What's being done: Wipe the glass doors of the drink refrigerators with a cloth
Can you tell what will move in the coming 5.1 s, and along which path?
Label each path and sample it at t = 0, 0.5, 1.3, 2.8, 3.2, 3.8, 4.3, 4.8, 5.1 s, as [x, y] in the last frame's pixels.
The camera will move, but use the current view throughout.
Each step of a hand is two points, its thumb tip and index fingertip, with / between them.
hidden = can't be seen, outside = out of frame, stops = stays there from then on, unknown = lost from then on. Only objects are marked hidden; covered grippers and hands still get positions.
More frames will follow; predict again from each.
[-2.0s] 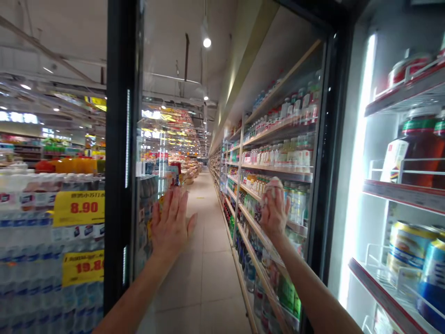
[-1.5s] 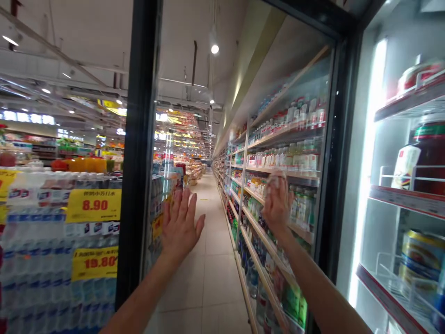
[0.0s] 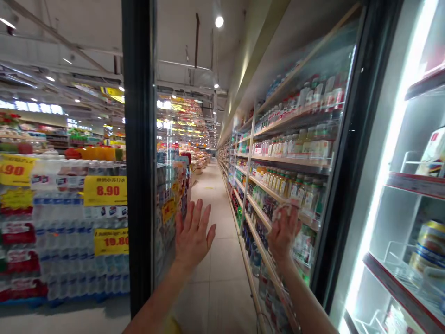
white cleaning cloth: [289, 211] [297, 185] [258, 180] [202, 161] [233, 154] [263, 157] [265, 141] [279, 146] [234, 154]
left hand: [210, 225]/[209, 207] [210, 225]/[207, 207] [209, 222]/[207, 205] [195, 199]/[190, 179] [194, 196]/[186, 176] [194, 195]/[187, 175] [194, 195]/[186, 176] [192, 196]/[185, 177] [227, 175]/[228, 155]
right hand: [274, 223]/[280, 208] [282, 196]/[291, 182] [257, 199]/[254, 186] [210, 186]/[200, 172] [237, 174]/[232, 159] [257, 173]/[256, 158] [247, 164]/[248, 148] [258, 166]/[263, 151] [231, 179]/[237, 158]

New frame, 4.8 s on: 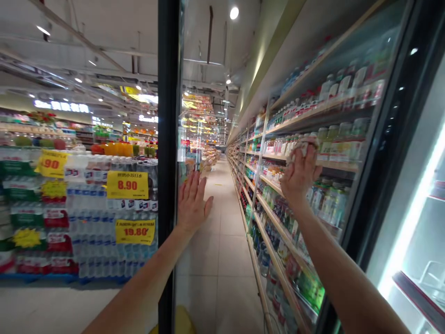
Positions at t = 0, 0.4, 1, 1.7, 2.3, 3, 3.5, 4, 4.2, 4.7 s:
white cleaning cloth: [305, 148] [256, 157] [213, 144] [245, 171] [223, 115] [266, 161] [248, 130] [220, 143] [235, 170] [200, 146]
left hand: [209, 198]/[204, 179] [248, 180]/[250, 158] [223, 164]/[228, 145] [239, 180]/[252, 167] [241, 145]/[247, 126] [262, 172]/[279, 161] [254, 157]/[268, 143] [234, 169]/[241, 152] [238, 181]/[247, 166] [226, 165]/[224, 146]
right hand: [279, 170]/[284, 153] [251, 182]/[258, 161] [275, 178]/[282, 161] [290, 180]/[300, 163] [291, 181]/[300, 164] [292, 181]/[300, 165] [293, 181]/[300, 165] [291, 181]/[299, 166] stops

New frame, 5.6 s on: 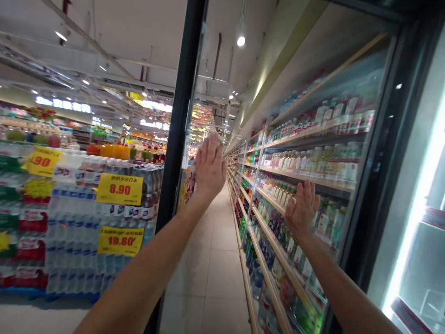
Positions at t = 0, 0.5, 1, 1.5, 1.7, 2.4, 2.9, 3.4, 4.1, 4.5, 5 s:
white cleaning cloth: [212, 145] [237, 147] [257, 162] [268, 183] [221, 145] [254, 194] [235, 164] [222, 152] [254, 169] [253, 161] [311, 174]
left hand: [231, 167]/[233, 150] [250, 175]/[255, 157] [260, 178]/[268, 162] [258, 192]/[271, 179] [237, 171]/[242, 153] [249, 201]/[262, 187] [242, 184]/[248, 166] [238, 177]/[240, 158] [267, 187]/[264, 164] [226, 186]/[227, 165] [241, 192]/[241, 171]
right hand: [290, 199]/[300, 183] [292, 200]/[302, 184] [293, 200]/[301, 184] [292, 200]/[300, 184] [292, 200]/[301, 184] [292, 200]/[301, 184] [293, 200]/[301, 184] [293, 200]/[301, 184] [290, 200]/[297, 182] [233, 178]/[237, 162] [294, 190]/[303, 173]

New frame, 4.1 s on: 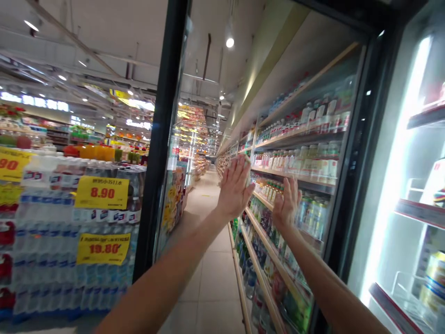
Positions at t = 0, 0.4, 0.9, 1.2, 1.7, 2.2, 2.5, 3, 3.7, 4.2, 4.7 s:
white cleaning cloth: [239, 164] [238, 157] [294, 169] [317, 177] [307, 183] [314, 178] [274, 187] [300, 195] [290, 194] [267, 201] [261, 208]
left hand: [251, 182]/[249, 160] [212, 182]/[212, 161] [228, 188]/[227, 167] [228, 188]/[227, 168] [232, 196]/[235, 177] [235, 197]/[236, 178] [234, 198]/[238, 180] [233, 199]/[238, 182] [232, 201]/[238, 183] [231, 205]/[236, 187] [230, 210]/[237, 194]
right hand: [274, 195]/[281, 177] [219, 174]/[223, 158] [279, 185]/[287, 168] [303, 188]/[311, 174] [297, 194]/[301, 180] [296, 192]/[300, 178] [279, 206]/[278, 190] [290, 215]/[295, 200] [278, 214]/[283, 198] [268, 221]/[268, 205] [263, 228]/[265, 212]

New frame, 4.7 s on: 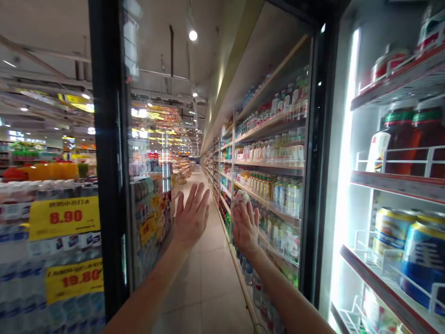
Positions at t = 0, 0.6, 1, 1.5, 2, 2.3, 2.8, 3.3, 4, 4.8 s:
white cleaning cloth: [240, 201] [264, 211] [251, 214] [269, 210] [276, 209] [237, 212] [228, 205] [247, 197] [290, 197] [249, 208]
left hand: [208, 209]/[211, 192] [207, 226]/[210, 210] stops
right hand: [244, 220]/[243, 205] [254, 223]/[256, 208] [251, 230]/[251, 215] [263, 227]/[266, 212] [265, 223]/[271, 209] [240, 232]/[237, 217] [236, 221]/[233, 207] [248, 211]/[248, 196] [274, 213]/[280, 199] [249, 222]/[247, 208]

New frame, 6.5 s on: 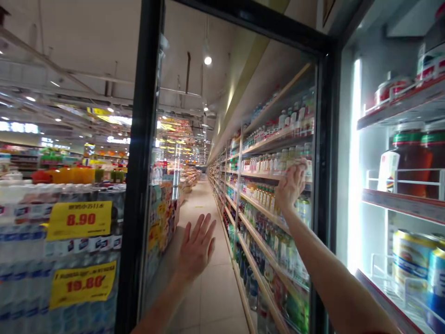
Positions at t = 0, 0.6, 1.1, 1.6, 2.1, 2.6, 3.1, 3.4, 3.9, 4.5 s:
white cleaning cloth: [298, 170] [264, 154] [242, 150] [250, 156] [234, 176] [226, 167] [214, 158] [180, 154] [209, 164] [222, 202]
left hand: [212, 236]/[217, 221] [195, 180]/[190, 159] [193, 181]/[189, 162] [193, 182]/[188, 162] [193, 182]/[189, 162] [197, 186]/[198, 167] [216, 178]/[216, 163] [194, 176]/[192, 157] [220, 195]/[228, 179] [209, 205]/[224, 194]
right hand: [278, 180]/[285, 167] [254, 174]/[256, 158] [240, 173]/[237, 157] [246, 176]/[244, 161] [239, 195]/[234, 181] [228, 187]/[230, 167] [243, 182]/[249, 164] [241, 182]/[247, 166] [241, 186]/[243, 170] [253, 187]/[260, 171]

